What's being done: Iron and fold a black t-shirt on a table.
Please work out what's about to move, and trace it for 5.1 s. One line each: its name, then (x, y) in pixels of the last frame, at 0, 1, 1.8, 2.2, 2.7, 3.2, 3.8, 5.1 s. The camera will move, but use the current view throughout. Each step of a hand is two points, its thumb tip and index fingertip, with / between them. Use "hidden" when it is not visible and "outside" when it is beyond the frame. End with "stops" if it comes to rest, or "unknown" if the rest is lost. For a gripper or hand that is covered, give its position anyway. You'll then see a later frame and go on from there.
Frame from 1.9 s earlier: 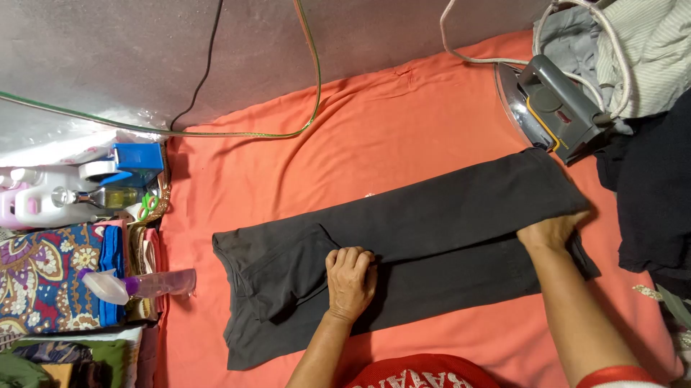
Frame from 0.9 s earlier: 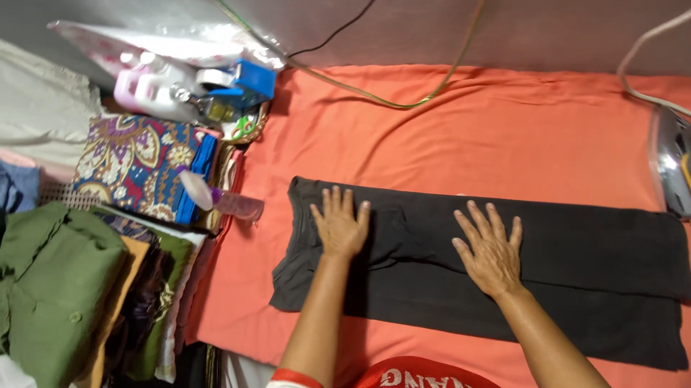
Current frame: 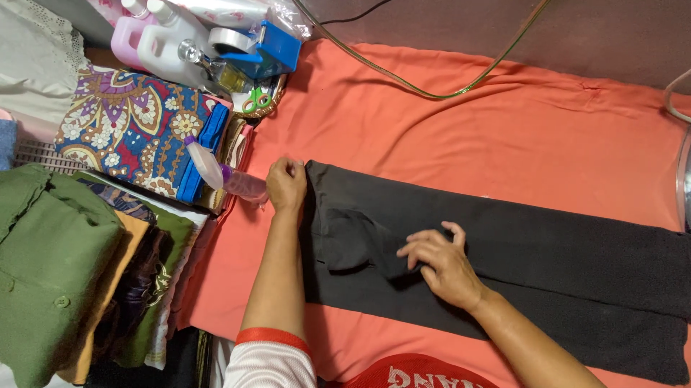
gray electric iron: (686, 178) (686, 178) outside outside (624, 264) (607, 256) (545, 223) (460, 207)
left hand: (299, 161)/(295, 165) (319, 166)/(310, 161) (392, 212)/(388, 175) (471, 284)/(489, 271) (471, 278)/(480, 274) (468, 274)/(477, 269) (451, 278)/(438, 245) (305, 182)/(299, 161)
right hand: (425, 262)/(417, 259) (425, 266)/(432, 228) outside outside (650, 251)/outside (631, 251)/(688, 251) (562, 228)/(597, 219) (428, 212)/(451, 197)

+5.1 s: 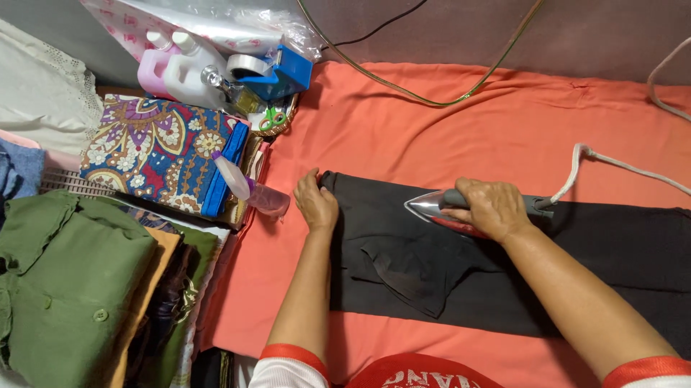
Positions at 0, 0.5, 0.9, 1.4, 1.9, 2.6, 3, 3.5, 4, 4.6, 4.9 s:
gray electric iron: (470, 211) (428, 201) (388, 186) (383, 178) (410, 186) (534, 230) (631, 260) outside outside outside outside
left hand: (323, 189)/(316, 169) (323, 181)/(321, 178) (325, 184)/(316, 187) (323, 189)/(317, 190) (323, 190)/(317, 188) (380, 206)/(363, 177) (432, 212)/(429, 178) (488, 237)/(490, 204) (516, 266)/(519, 222) (511, 274)/(513, 270) (542, 235)/(540, 230)
right hand: (446, 210)/(468, 195) (405, 202)/(425, 188) (366, 192)/(381, 175) (359, 186)/(374, 170) (384, 188)/(401, 173) (502, 217)/(536, 208) (598, 235)/(641, 218) outside (659, 310)/outside (646, 288)/(688, 294) (688, 314)/outside

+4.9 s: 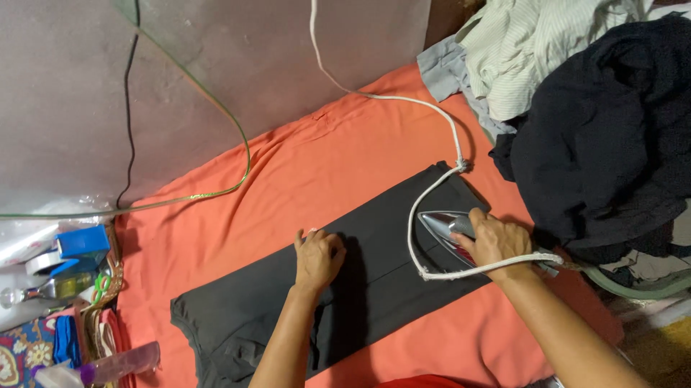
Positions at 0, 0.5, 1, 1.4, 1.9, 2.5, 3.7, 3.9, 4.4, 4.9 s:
black t-shirt: (345, 282) (354, 272) (361, 270) (361, 274) (368, 274) (368, 273) (369, 267) (372, 271) (368, 264) (353, 258)
gray electric iron: (475, 237) (491, 226) (496, 225) (495, 227) (495, 230) (494, 238) (544, 248) (542, 247) (540, 281) (515, 260)
left hand: (341, 251)/(338, 249) (426, 168)/(433, 161) (435, 151)/(442, 150) (441, 165)/(433, 160) (439, 168)/(449, 168) (457, 165)/(439, 162) (430, 190)/(455, 184) (450, 171)/(455, 162) (451, 163)/(446, 156) (432, 224)/(438, 207)
right hand: (454, 239)/(480, 226) (469, 220)/(497, 216) (471, 218)/(501, 214) (471, 221)/(500, 218) (469, 231)/(496, 227) (466, 243)/(490, 234) (526, 235)/(561, 239) (524, 231)/(558, 234) (523, 268)/(546, 267) (496, 255)/(522, 250)

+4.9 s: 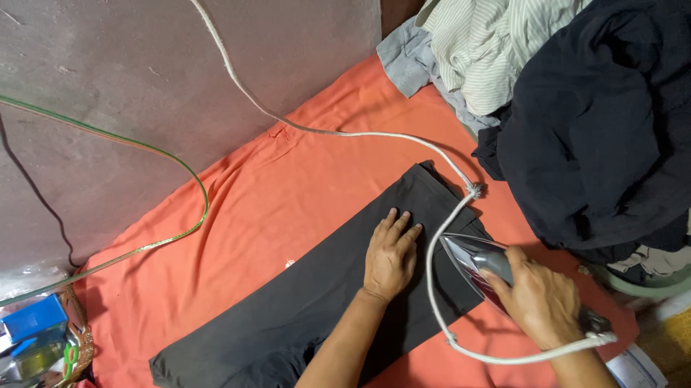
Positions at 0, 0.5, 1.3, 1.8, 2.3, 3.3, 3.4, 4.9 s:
black t-shirt: (335, 296) (335, 296) (328, 292) (331, 296) (331, 293) (350, 298) stops
gray electric iron: (507, 275) (513, 278) (486, 233) (523, 283) (529, 302) (433, 215) (436, 186) (364, 281)
left hand: (412, 246)/(416, 227) (440, 236)/(438, 235) (394, 210)/(393, 207) (425, 231)/(421, 205) (430, 192)/(431, 195) (339, 286)/(312, 258) (341, 298)/(308, 265) outside
right hand: (486, 272)/(514, 261) (489, 272)/(519, 266) (464, 220)/(488, 208) (510, 271)/(539, 261) (514, 292)/(537, 279) (416, 210)/(437, 195) (417, 179)/(440, 162) (340, 313)/(349, 285)

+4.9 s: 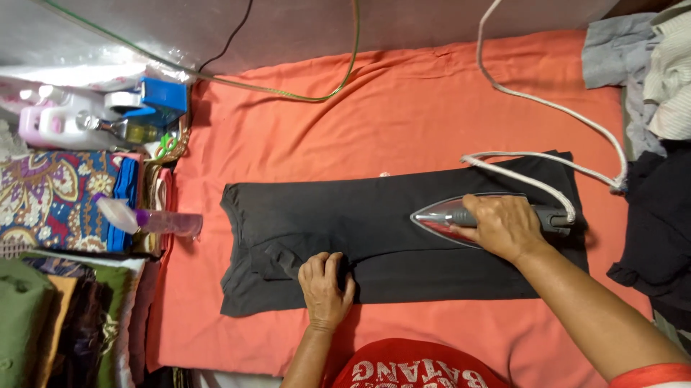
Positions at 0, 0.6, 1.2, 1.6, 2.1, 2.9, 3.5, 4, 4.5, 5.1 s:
gray electric iron: (480, 220) (403, 232) (388, 243) (414, 204) (420, 201) (420, 201) (420, 201) (417, 198) (385, 221) (330, 230)
left hand: (348, 274)/(339, 254) (312, 296)/(311, 285) (273, 295)/(265, 289) (269, 308)/(262, 305) (269, 259)/(271, 256) (251, 223)/(252, 225) (260, 238)/(264, 203) (321, 250)/(321, 221) (296, 251)/(288, 224) (271, 261)/(252, 237)
right hand: (451, 228)/(474, 212) (385, 249)/(392, 230) (374, 269)/(371, 246) (382, 204)/(399, 180) (332, 280)/(321, 273) (353, 232)/(359, 209) (350, 238)/(343, 212) (387, 189)/(402, 167) (344, 211)/(377, 197) (289, 242)/(307, 222)

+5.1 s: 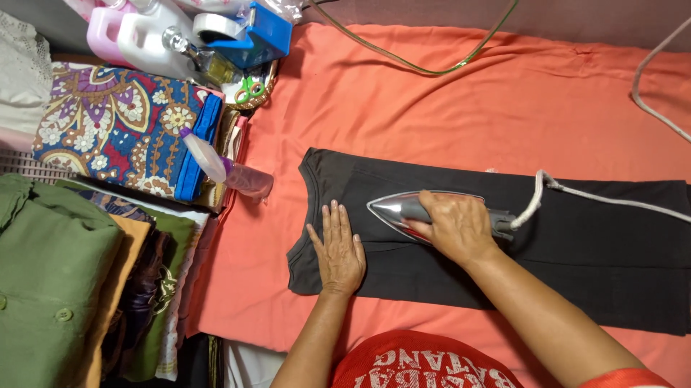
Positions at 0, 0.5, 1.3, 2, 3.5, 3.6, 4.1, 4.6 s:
gray electric iron: (434, 217) (393, 191) (517, 282) (481, 275) (633, 306) (611, 313) (685, 322) (677, 340)
left hand: (356, 235)/(340, 205) (356, 237)/(332, 207) (353, 233)/(332, 203) (359, 247)/(345, 219) (489, 298)/(500, 270) stops
right hand: (403, 224)/(428, 206) (362, 195)/(389, 175) (492, 280)/(528, 281) (459, 288)/(485, 275) (619, 316)/(659, 305) (603, 330)/(625, 311) outside outside

